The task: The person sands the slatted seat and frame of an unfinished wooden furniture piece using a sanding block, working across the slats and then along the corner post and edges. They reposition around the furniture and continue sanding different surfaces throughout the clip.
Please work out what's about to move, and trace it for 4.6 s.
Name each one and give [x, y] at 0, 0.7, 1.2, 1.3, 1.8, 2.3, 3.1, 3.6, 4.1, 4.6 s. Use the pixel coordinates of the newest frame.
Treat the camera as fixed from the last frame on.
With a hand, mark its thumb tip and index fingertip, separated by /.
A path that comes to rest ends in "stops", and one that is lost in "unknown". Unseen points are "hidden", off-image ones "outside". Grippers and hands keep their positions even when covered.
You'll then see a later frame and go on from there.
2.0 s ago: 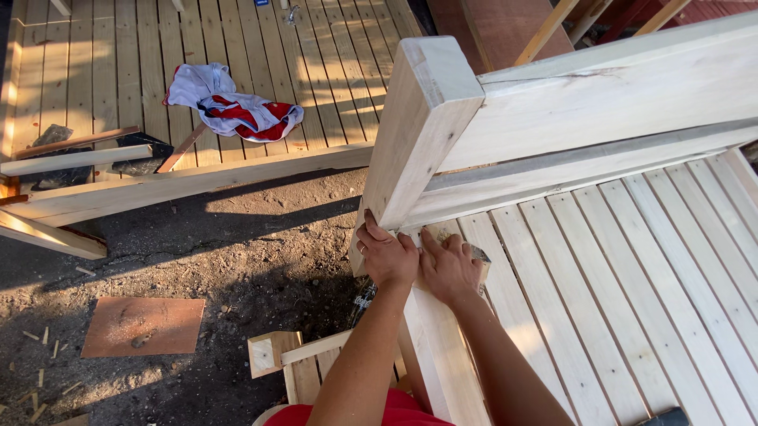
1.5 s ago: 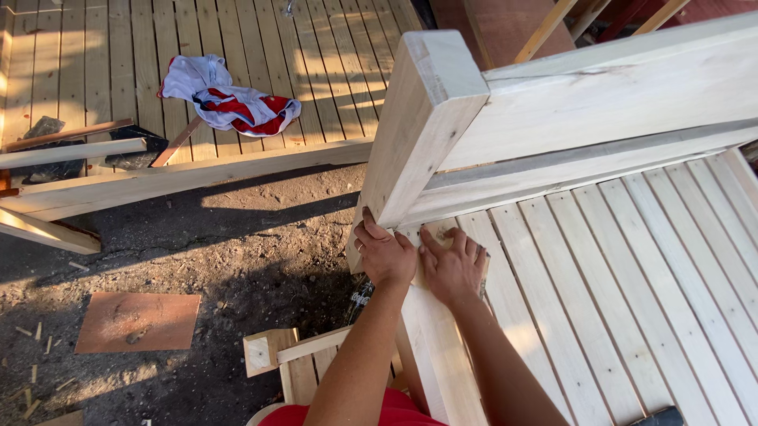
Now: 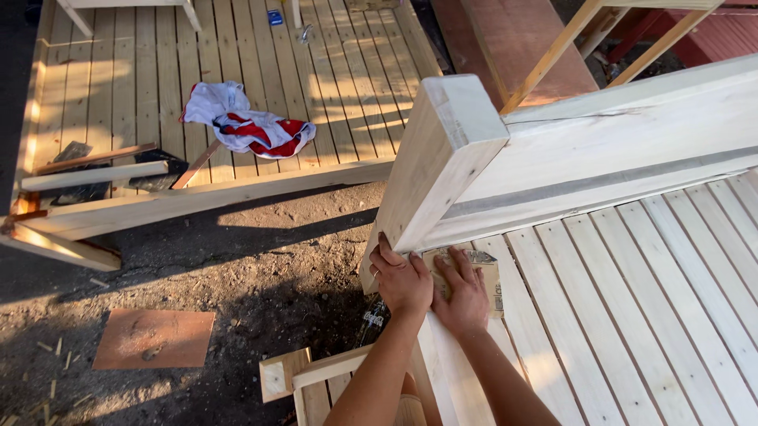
tan-backed sandpaper sheet: [467, 282] [453, 278] [462, 315] [452, 289] [472, 313] [373, 266] [399, 275] [389, 266] [387, 270] [398, 284]
left hand: [414, 255]/[378, 233] [373, 280]/[375, 272] [390, 286]/[389, 279] [393, 285]/[389, 277] [389, 283]/[384, 271] [392, 280]/[394, 266] [439, 291]/[419, 267] [430, 290]/[410, 265] [429, 290]/[412, 259] [427, 308]/[418, 273]
right hand: [436, 286]/[439, 257] [420, 286]/[416, 260] [435, 326]/[432, 295] [424, 296]/[422, 265] [454, 308]/[452, 295] [458, 265]/[466, 246] [455, 277]/[456, 256] [456, 277]/[454, 262] [457, 277]/[456, 260] [459, 274]/[458, 257]

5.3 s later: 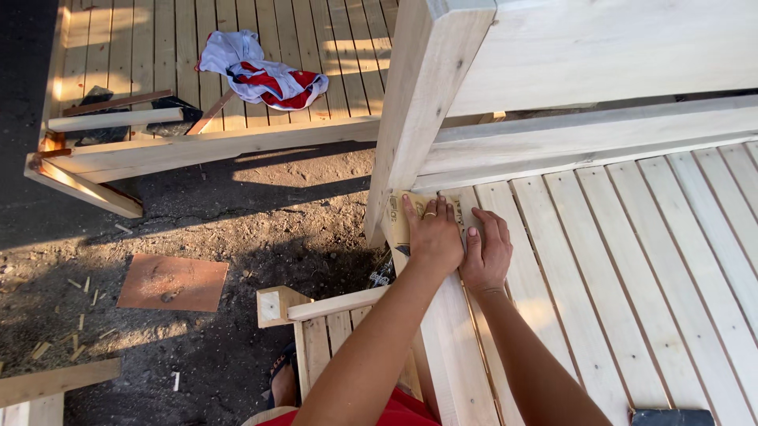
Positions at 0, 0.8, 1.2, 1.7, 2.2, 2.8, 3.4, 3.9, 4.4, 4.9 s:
tan-backed sandpaper sheet: [422, 220] [412, 230] [412, 228] [409, 224] [416, 219] [415, 238] [421, 222] [417, 233] [418, 243] [413, 240]
left hand: [454, 238]/[443, 210] [446, 247]/[432, 215] [448, 249]/[433, 215] [452, 240]/[440, 203] [456, 243]/[446, 205] [455, 253]/[445, 219] [460, 243]/[447, 209] [461, 245]/[453, 211] [466, 247]/[457, 214] [448, 248]/[442, 216]
right hand: [474, 227]/[475, 209] [467, 231]/[471, 211] [467, 233]/[472, 213] [466, 236]/[472, 215] [475, 228]/[479, 210] [474, 230]/[478, 211] [472, 239]/[479, 213] [476, 266]/[474, 235] [475, 257]/[471, 236] [479, 252]/[471, 237]

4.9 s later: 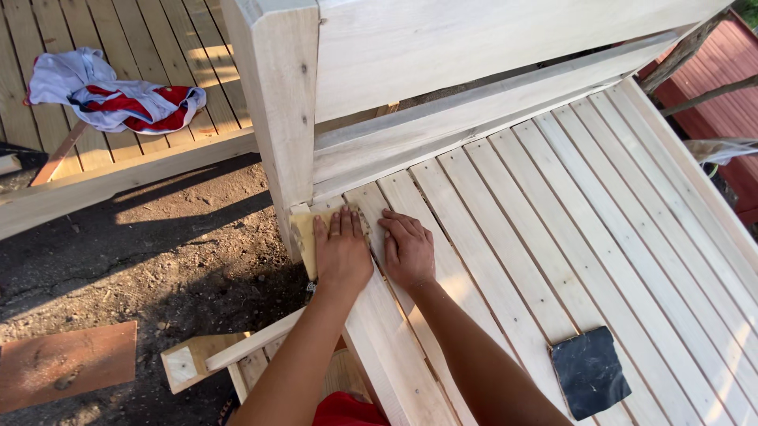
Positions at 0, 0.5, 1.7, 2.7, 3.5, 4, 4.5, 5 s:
tan-backed sandpaper sheet: [328, 238] [323, 222] [324, 225] [323, 224] [324, 221] [332, 219] [332, 222] [332, 235]
left hand: [364, 237]/[351, 207] [363, 227]/[343, 200] [360, 233]/[347, 210] [359, 233]/[341, 203] [362, 235]/[347, 206] [370, 227]/[356, 201] [373, 227]/[361, 196] [374, 251]/[360, 199]
right hand: [390, 234]/[381, 222] [389, 232]/[381, 220] [387, 232]/[380, 221] [388, 232]/[380, 220] [387, 231]/[380, 219] [386, 229]/[386, 206] [385, 229]/[393, 199] [382, 230]/[389, 198]

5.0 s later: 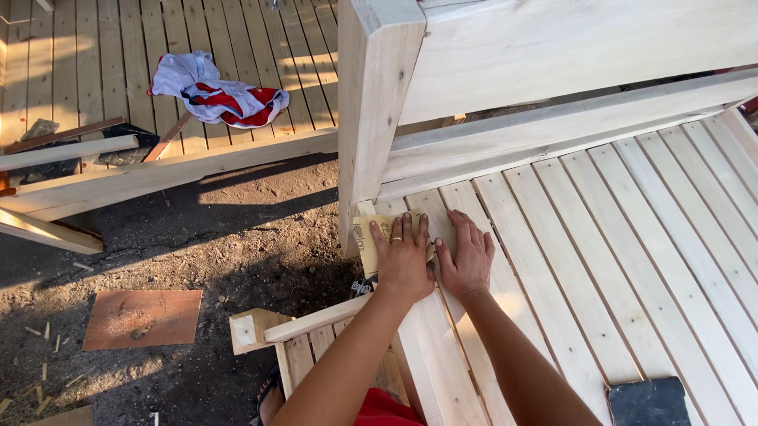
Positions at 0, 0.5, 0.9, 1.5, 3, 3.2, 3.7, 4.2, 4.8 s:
tan-backed sandpaper sheet: [390, 241] [392, 248] [391, 246] [388, 231] [386, 252] [383, 221] [378, 226] [384, 239] [391, 244]
left hand: [429, 263]/[421, 210] [425, 269]/[414, 223] [427, 263]/[408, 218] [424, 250]/[401, 212] [420, 257]/[403, 229] [422, 236]/[405, 207] [418, 239]/[401, 217] [422, 247]/[402, 221] [429, 259]/[417, 225]

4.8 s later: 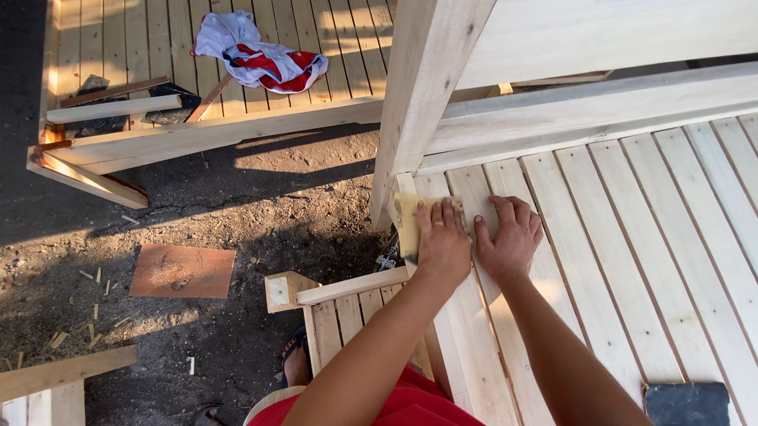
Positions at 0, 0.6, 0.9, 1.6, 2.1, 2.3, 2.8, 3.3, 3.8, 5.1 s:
tan-backed sandpaper sheet: [425, 222] [427, 202] [424, 204] [419, 234] [414, 231] [408, 210] [447, 215] [439, 212] [443, 226] [441, 219]
left hand: [464, 241]/[454, 204] [471, 218]/[451, 182] [464, 216]/[446, 184] [455, 254]/[445, 225] [444, 244]/[428, 212] [441, 224]/[424, 192] [427, 173]/[439, 178] [387, 193]/[386, 188] [426, 105]/[415, 75] [383, 207]/[387, 201]
right hand: [479, 221]/[491, 199] [484, 220]/[493, 199] [482, 222]/[493, 200] [481, 220]/[491, 198] [463, 228]/[473, 199] [459, 231]/[468, 202] [477, 196]/[470, 154] [411, 235]/[405, 210] [410, 250]/[411, 215] [399, 248]/[407, 205]

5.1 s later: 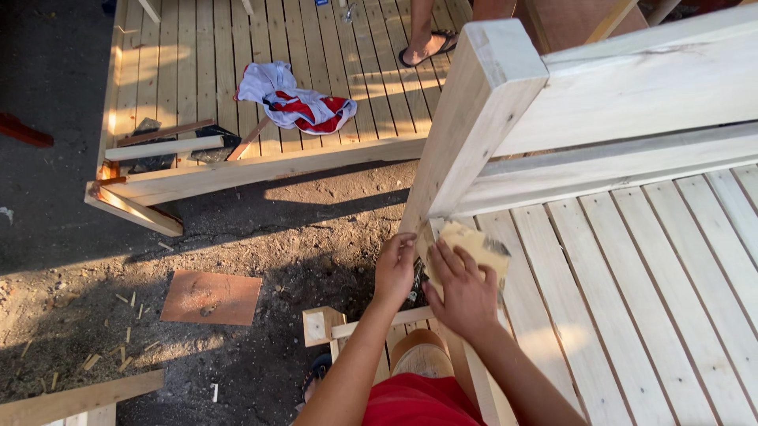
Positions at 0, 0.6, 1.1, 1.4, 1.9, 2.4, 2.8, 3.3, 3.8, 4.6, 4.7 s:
tan-backed sandpaper sheet: [468, 258] [481, 258] [474, 248] [478, 254] [470, 241] [470, 241] [469, 239] [469, 240] [475, 248] [475, 247] [471, 238]
left hand: [411, 244]/[414, 237] [430, 247]/[431, 242] [425, 247]/[429, 236] [425, 251]/[429, 239] [435, 265]/[429, 237] [434, 262]/[431, 236] [427, 263]/[430, 241] [425, 257]/[426, 237] [419, 256]/[417, 238] [411, 254]/[411, 224] [414, 251]/[412, 223]
right hand: [427, 285]/[435, 244] [446, 264]/[444, 241] [436, 258]/[435, 233] [438, 259]/[435, 236] [441, 251]/[434, 226] [443, 251]/[436, 226] [442, 246]/[435, 224] [441, 253]/[435, 226] [443, 254]/[437, 232] [448, 256]/[438, 232] [447, 244]/[437, 226]

